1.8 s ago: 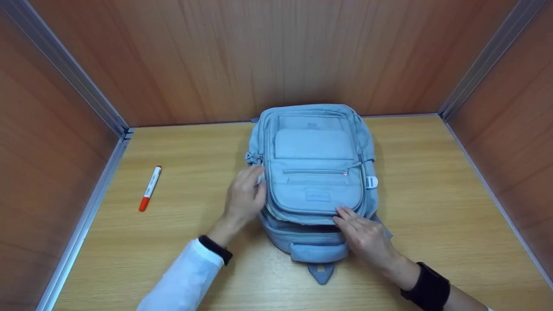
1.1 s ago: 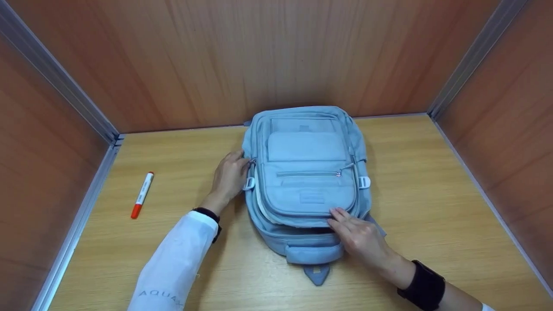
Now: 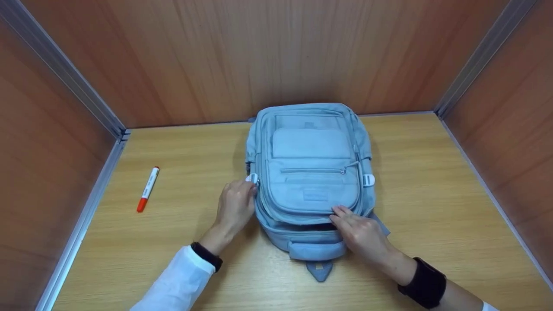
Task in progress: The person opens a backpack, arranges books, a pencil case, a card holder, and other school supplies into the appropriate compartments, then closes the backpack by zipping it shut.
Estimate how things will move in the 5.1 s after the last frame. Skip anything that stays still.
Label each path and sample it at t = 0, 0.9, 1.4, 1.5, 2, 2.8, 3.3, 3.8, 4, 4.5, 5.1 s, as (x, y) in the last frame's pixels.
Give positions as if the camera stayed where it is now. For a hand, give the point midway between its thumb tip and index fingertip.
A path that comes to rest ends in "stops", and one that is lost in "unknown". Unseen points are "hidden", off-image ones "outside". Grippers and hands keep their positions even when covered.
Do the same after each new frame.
left hand: (252, 188) (272, 229) (301, 241) (307, 241) (325, 242) (318, 237) (302, 225) (298, 225) stops
right hand: (331, 220) (328, 218) (327, 219) (327, 219) (327, 220) (317, 234) (320, 236) (332, 236) (341, 233) (365, 217) (373, 194)

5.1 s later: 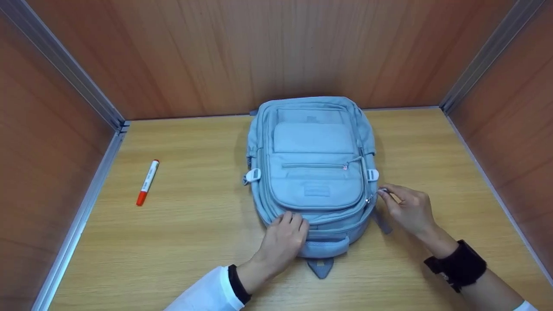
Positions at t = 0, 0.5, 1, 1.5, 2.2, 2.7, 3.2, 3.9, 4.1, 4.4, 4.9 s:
left hand: (298, 223) (297, 223) (296, 224) (295, 224) (293, 222) (291, 207) stops
right hand: (376, 191) (374, 164) (368, 141) (365, 137) (354, 143) (362, 153) (372, 169) (374, 195) (374, 201) (367, 212) (347, 223)

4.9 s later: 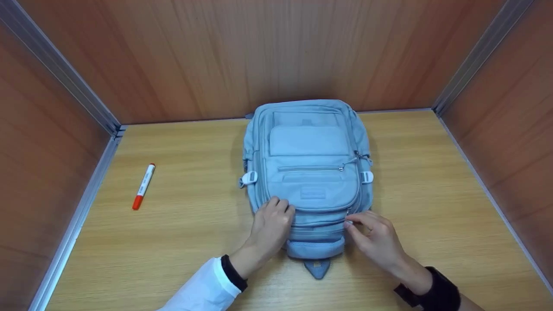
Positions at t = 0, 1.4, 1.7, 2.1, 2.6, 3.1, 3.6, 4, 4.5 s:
left hand: (285, 209) (308, 225) (309, 229) (309, 227) (292, 224) (256, 215) (246, 189) (249, 170) (250, 155)
right hand: (342, 224) (301, 227) (307, 230) (321, 210) (328, 206) stops

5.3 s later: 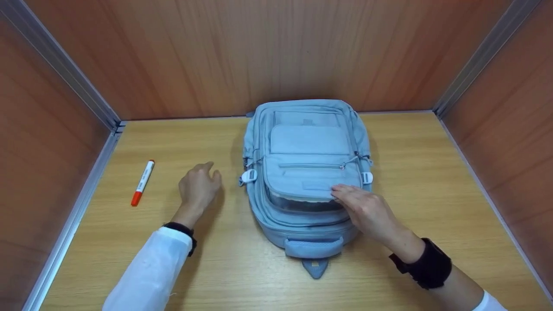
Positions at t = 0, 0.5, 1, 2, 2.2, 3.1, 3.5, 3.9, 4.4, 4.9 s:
white marker with red cap: (143, 182) (143, 182) (145, 179) (227, 164) (265, 187) hidden hidden hidden hidden hidden
left hand: (211, 167) (162, 173) (144, 189) (224, 172) (252, 188) unknown

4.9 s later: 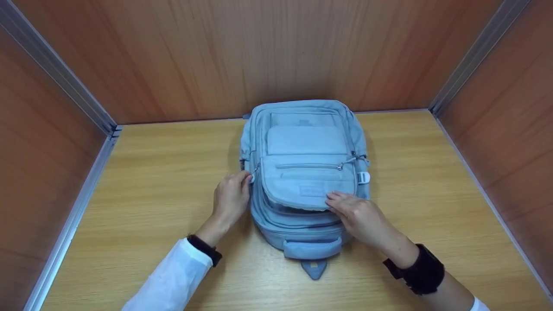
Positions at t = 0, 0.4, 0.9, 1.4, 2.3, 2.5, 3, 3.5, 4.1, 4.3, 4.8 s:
left hand: (248, 176) (253, 193) (280, 224) (311, 228) (306, 224) (297, 214) (286, 210) stops
right hand: (325, 206) (325, 206) (324, 206) (324, 207) (311, 224) (309, 227) (324, 224) (349, 214) (367, 197) (367, 189) (362, 164)

